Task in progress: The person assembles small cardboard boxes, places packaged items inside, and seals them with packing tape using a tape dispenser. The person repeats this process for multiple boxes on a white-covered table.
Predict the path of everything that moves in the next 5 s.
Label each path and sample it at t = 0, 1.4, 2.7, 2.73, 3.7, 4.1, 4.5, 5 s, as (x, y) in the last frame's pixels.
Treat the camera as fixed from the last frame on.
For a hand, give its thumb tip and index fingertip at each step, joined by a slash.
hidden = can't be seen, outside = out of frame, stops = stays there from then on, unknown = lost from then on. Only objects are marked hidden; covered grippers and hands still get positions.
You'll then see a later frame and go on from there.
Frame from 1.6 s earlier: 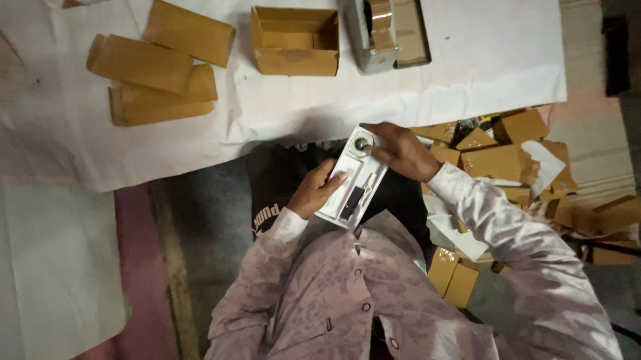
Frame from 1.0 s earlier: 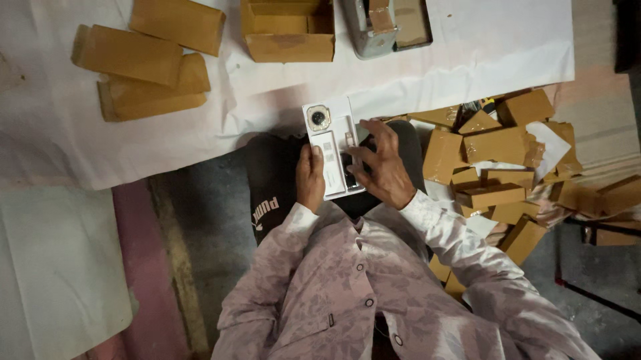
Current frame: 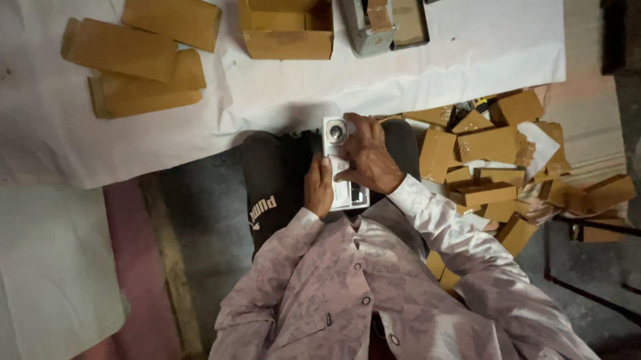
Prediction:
white plastic tray with smartwatch: (346, 163) (312, 159) (303, 150) (303, 150) (319, 155) (315, 157) (307, 166) (307, 163)
small white paper leaflet: (340, 175) (347, 90) (228, 176) stops
white charging cable: hidden (326, 154) (323, 150) (322, 148) (320, 162) (313, 168) (301, 174) (301, 171)
black watch strap: hidden (341, 109) (327, 90) stops
black watch strap with buckle: (358, 193) (327, 176) (321, 163) (321, 164) (333, 176) (332, 174) (323, 183) (321, 177)
left hand: (326, 159)/(331, 159) (300, 158)/(298, 152) (292, 151)/(292, 151) (292, 151)/(292, 150) (300, 152)/(305, 150) (314, 161)/(305, 152) (300, 169)/(293, 163) (303, 167)/(294, 158)
right hand: (342, 180)/(346, 155) (345, 69)/(347, 62) (338, 157)/(340, 151) (341, 154)/(342, 149) (331, 146)/(324, 142) (335, 128)/(333, 124) (295, 161)/(289, 162) (298, 141)/(286, 148)

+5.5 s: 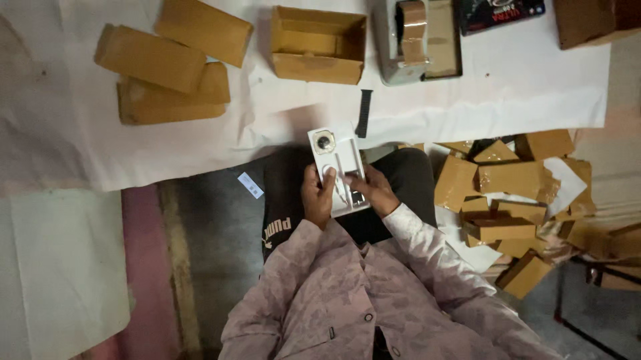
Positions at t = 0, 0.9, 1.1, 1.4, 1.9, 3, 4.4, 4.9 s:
white plastic tray with smartwatch: (339, 171) (347, 156) (347, 156) (345, 154) (332, 143) stops
white charging cable: (334, 180) (339, 160) (338, 160) (336, 157) (322, 146) stops
black watch strap: (364, 113) (364, 113) (364, 113) (364, 113) (366, 108) (333, 129) (332, 139) (335, 150)
black watch strap with buckle: (356, 192) (361, 175) (361, 174) (359, 171) (344, 161) hidden (348, 156) (358, 142)
left hand: (331, 171)/(328, 167) (344, 169)/(339, 164) (344, 171)/(338, 166) (342, 167)/(337, 163) (328, 156)/(326, 154) stops
right hand: (349, 181)/(347, 168) (360, 177)/(360, 172) (359, 176)/(360, 173) (357, 173)/(358, 169) (360, 125)/(376, 119) (342, 160)/(339, 144) (363, 155)/(366, 152) (367, 131)/(361, 124)

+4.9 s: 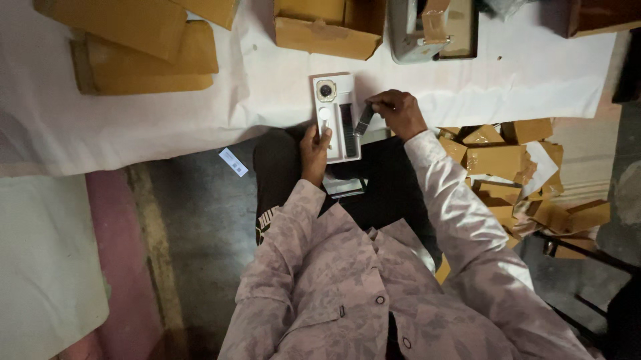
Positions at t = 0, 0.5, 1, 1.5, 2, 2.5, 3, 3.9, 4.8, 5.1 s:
black watch strap: (348, 128) (348, 125) (355, 117) (359, 113) (357, 115) (353, 119) hidden hidden hidden hidden
black watch strap with buckle: (365, 119) (356, 126) (353, 139) (355, 138) (353, 139) (351, 141) hidden hidden hidden hidden
black ULTRA watch box: hidden (480, 18) (480, 18) (488, 10) (506, 4) (424, 90) (349, 113) (339, 122) (362, 79) (359, 79)
left hand: (330, 130)/(329, 135) (331, 130)/(331, 131) (334, 130)/(333, 130) (334, 132)/(332, 129) (334, 132)/(332, 132) (328, 130)/(327, 131) (325, 133)/(325, 124) (329, 131)/(328, 121) (338, 111)/(317, 53) (327, 114)/(322, 60)
right hand: (375, 107)/(369, 100) (358, 115)/(359, 109) (382, 93)/(380, 88) (455, 63)/(465, 59) (487, 52)/(491, 50) (465, 140)/(453, 120) (384, 147)/(374, 146) (352, 152)/(356, 141) (376, 89)/(392, 58) (374, 93)/(392, 53)

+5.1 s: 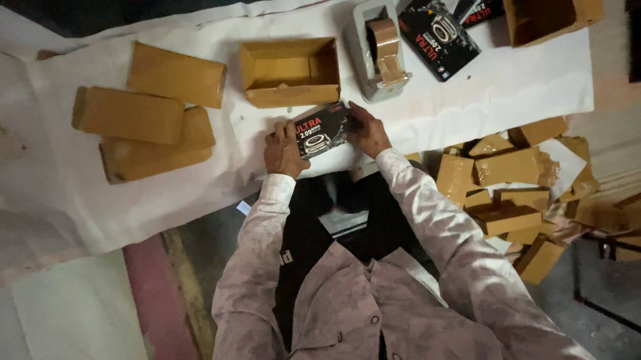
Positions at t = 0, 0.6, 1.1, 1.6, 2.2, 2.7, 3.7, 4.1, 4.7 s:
black ULTRA watch box: (320, 131) (330, 136) (354, 61) (298, 65) (302, 70) (298, 73) (290, 79) (298, 84) (302, 91)
small brown cardboard box: (290, 72) (290, 72) (289, 72) (291, 77) (301, 77) (297, 78) (293, 80) (298, 80) (301, 87)
left hand: (307, 163)/(291, 120) (316, 166)/(306, 122) (275, 99)/(262, 78) (280, 102)/(268, 91) (284, 105)/(272, 92) (280, 108)/(270, 94) (279, 111)/(266, 92) (287, 117)/(271, 110) (307, 119)/(279, 63)
right hand: (345, 136)/(353, 99) (347, 132)/(351, 119) (377, 67)/(391, 48) (327, 71)/(337, 54) (325, 56)/(337, 55) (330, 55)/(338, 51) (296, 88)/(320, 91) (315, 99)/(332, 85) (307, 127)/(319, 104)

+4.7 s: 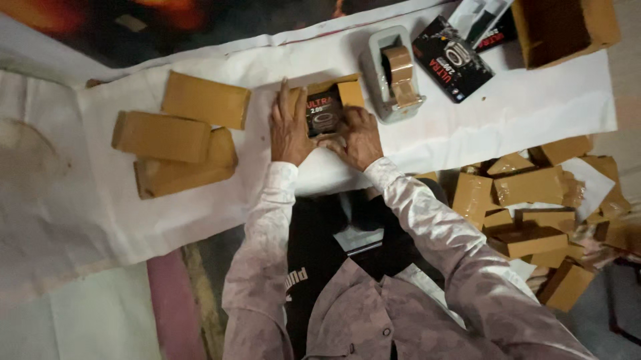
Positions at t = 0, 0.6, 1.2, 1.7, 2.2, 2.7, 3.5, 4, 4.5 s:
small brown cardboard box: (322, 108) (327, 105) (326, 106) (336, 102) (334, 102) (334, 100) (333, 102) (333, 99) (339, 92)
strip of brown packing tape: hidden hidden (406, 93) (404, 88) (407, 89) (410, 102) (413, 106) (406, 125) (364, 119)
left hand: (326, 138)/(301, 87) (335, 122)/(331, 86) (350, 136)/(340, 92) (371, 128)/(383, 93) (371, 125)/(386, 94) (368, 125)/(387, 93) (369, 125)/(386, 92) (370, 123)/(387, 92) (360, 98)/(330, 59)
right hand: (326, 145)/(338, 123) (340, 107)/(349, 81) (390, 118)/(388, 115) (402, 93)/(407, 101) (414, 88)/(417, 93) (411, 120)/(412, 123) (417, 119)/(420, 116) (408, 123)/(410, 124) (373, 125)/(380, 77)

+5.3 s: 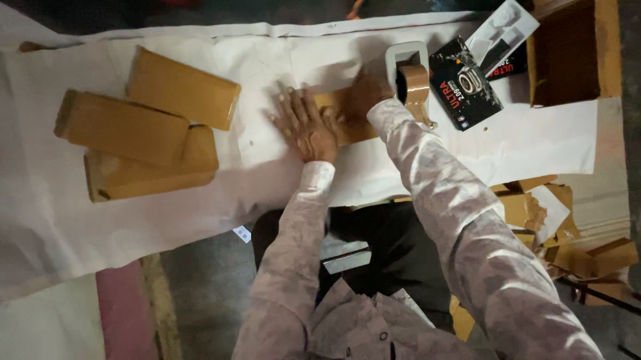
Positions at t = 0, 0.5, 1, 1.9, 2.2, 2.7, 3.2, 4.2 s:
small brown cardboard box: (340, 118) (349, 120) (348, 113) (338, 127) (347, 131) (349, 149) (336, 148) (316, 133)
strip of brown packing tape: hidden hidden (354, 110) hidden hidden (347, 157) (337, 159) hidden
left hand: (327, 107)/(303, 83) (319, 111)/(308, 92) (289, 105)/(300, 99) (325, 163)/(321, 166) (315, 145)/(308, 144) (375, 119)/(372, 101) (328, 107)/(318, 107) (306, 110)/(289, 103)
right hand: (349, 92)/(363, 76) (321, 154)/(335, 108) (295, 106)/(303, 74) (315, 104)/(332, 67) (325, 150)/(346, 115) (340, 179)/(364, 149) (334, 132)/(335, 96) (317, 122)/(341, 94)

